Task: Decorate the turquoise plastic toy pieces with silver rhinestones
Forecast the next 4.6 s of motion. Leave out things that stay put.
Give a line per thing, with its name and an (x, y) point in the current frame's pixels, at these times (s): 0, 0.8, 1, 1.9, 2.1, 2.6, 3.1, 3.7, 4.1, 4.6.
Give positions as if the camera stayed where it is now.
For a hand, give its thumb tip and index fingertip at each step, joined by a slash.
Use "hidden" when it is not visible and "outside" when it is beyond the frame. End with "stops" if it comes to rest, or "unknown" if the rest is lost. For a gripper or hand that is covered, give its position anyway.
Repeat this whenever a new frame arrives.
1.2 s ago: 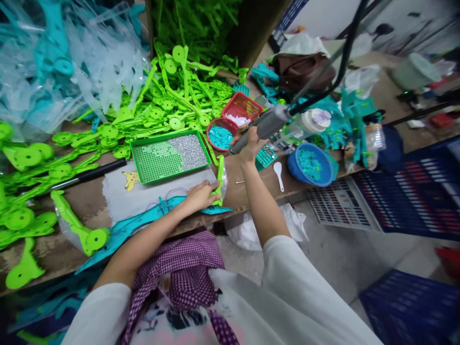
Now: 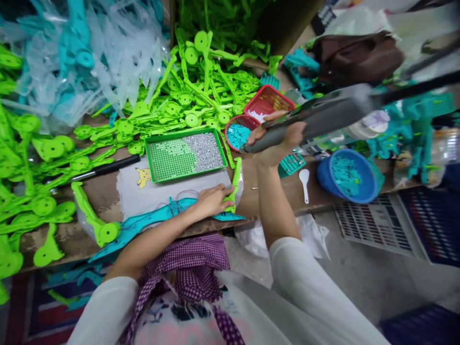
gray electric screwdriver: (313, 118) (203, 111) (208, 108) (297, 169) (292, 164) (290, 161) (211, 108) (222, 105) (318, 207) (290, 205)
left hand: (232, 201)/(235, 187) (228, 202)/(228, 194) (228, 202)/(229, 192) (232, 202)/(233, 189) (232, 202)/(229, 182) (232, 202)/(229, 185) (228, 201)/(227, 191) (229, 201)/(228, 191) stops
right hand: (291, 122)/(257, 123) (179, 115)/(175, 124) (182, 110)/(174, 117) (281, 177)/(260, 168) (278, 173)/(258, 167) (289, 172)/(263, 166) (190, 115)/(185, 122) (204, 111)/(195, 119) (309, 227)/(270, 201) (273, 215)/(250, 200)

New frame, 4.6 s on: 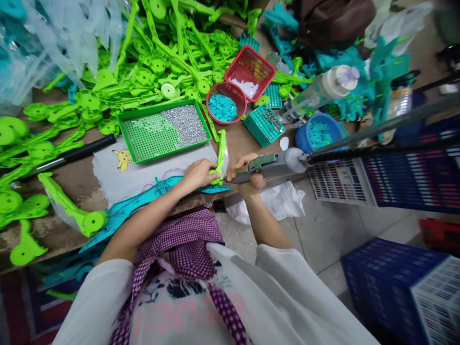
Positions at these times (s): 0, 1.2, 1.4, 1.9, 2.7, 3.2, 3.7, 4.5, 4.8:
gray electric screwdriver: (272, 167) (208, 109) (201, 104) (4, 75) stops
left hand: (219, 175)/(218, 167) (186, 174)/(185, 176) (185, 178)/(183, 179) (164, 182)/(167, 180) (162, 192)/(162, 194) (165, 201)/(169, 198) (164, 190)/(161, 194) (160, 187)/(153, 192) (160, 191)/(156, 196)
right hand: (256, 177)/(235, 168) (190, 143)/(192, 124) (197, 153)/(200, 127) (175, 205)/(171, 202) (159, 181)/(155, 186) (156, 194)/(152, 198) (160, 174)/(156, 172) (158, 206)/(162, 201) (168, 203)/(170, 201)

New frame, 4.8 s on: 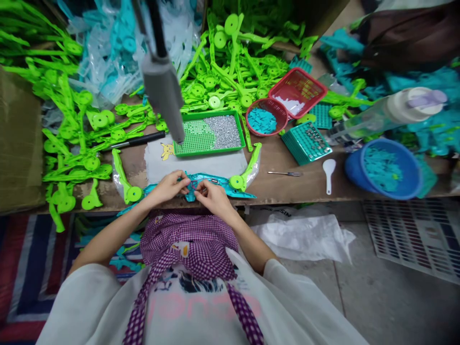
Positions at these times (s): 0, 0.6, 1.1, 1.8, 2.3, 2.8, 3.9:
left hand: (191, 180)/(187, 184) (193, 189)/(195, 191) (196, 172)/(192, 175) (191, 182)/(194, 180) (193, 182)/(194, 181) (198, 189)/(200, 185) (197, 188)/(199, 185)
right hand: (195, 193)/(197, 192) (195, 173)/(189, 178) (193, 192)/(195, 184) (193, 179)/(195, 179) (200, 179)/(196, 180) stops

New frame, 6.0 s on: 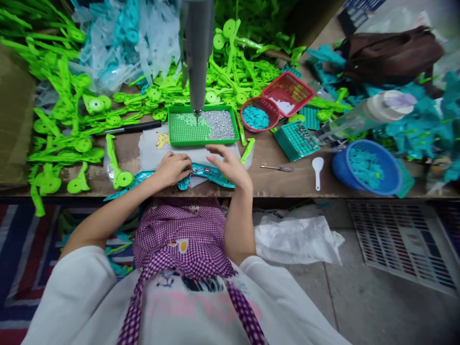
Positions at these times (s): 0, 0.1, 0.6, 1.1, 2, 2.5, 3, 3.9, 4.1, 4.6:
left hand: (191, 170)/(190, 169) (191, 170)/(193, 165) (190, 169)/(192, 162) (192, 169)/(200, 166) (189, 170)/(199, 176) (193, 170)/(199, 169) (191, 170)/(198, 167) (142, 200)/(143, 196) (160, 178)/(164, 173) (188, 184)/(192, 175)
right hand: (204, 155)/(202, 146) (208, 134)/(203, 128) (194, 183)/(188, 173) (212, 179)/(209, 171) (214, 183)/(207, 174) (205, 178)/(200, 167) (212, 181)/(206, 168) (195, 181)/(189, 171) stops

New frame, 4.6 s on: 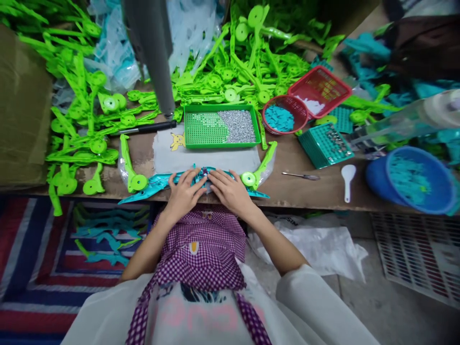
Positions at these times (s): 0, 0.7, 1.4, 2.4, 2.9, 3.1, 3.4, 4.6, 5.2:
clear water bottle with white lid: (410, 122) (410, 122) (410, 122) (407, 115) (383, 82) stops
turquoise toy bow cover shell: hidden hidden hidden hidden hidden hidden hidden outside (422, 119)
left hand: (203, 190)/(207, 180) (203, 188)/(207, 175) (201, 188)/(210, 173) (197, 185)/(207, 172) (195, 185)/(206, 173) (195, 184)/(206, 172) (197, 185)/(207, 173) (222, 189)/(218, 168) (283, 214)/(289, 179)
right hand: (212, 186)/(205, 175) (248, 125)/(240, 109) (340, 62)/(336, 57) (403, 103)/outside (452, 72)/outside unknown

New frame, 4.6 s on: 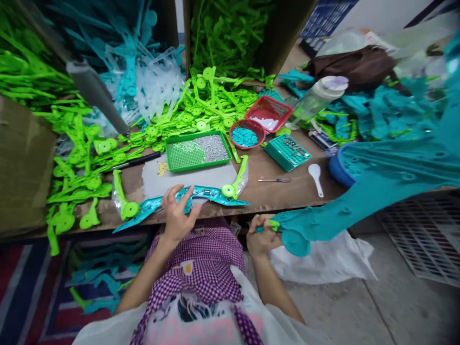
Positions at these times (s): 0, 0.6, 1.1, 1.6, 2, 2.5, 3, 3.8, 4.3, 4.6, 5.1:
turquoise toy bow cover shell: (385, 182) (299, 135) (214, 185) (182, 192) (181, 199) stops
left hand: (201, 203)/(196, 186) (247, 215)/(245, 185) (153, 208)/(163, 199) (135, 214)/(140, 192) (130, 225)/(142, 197) (133, 224)/(143, 197) (135, 220)/(143, 198) (138, 219)/(141, 197) (145, 221)/(143, 198) (129, 224)/(110, 201) (121, 228)/(123, 227)
right hand: (257, 206)/(251, 207) (202, 218)/(206, 200) (262, 164)/(269, 143) (219, 180)/(230, 183) (218, 185)/(225, 188) (222, 182)/(228, 186) (222, 186)/(224, 185) (226, 190)/(224, 183) (221, 197)/(214, 184) (204, 206)/(195, 194) (161, 214)/(152, 204)

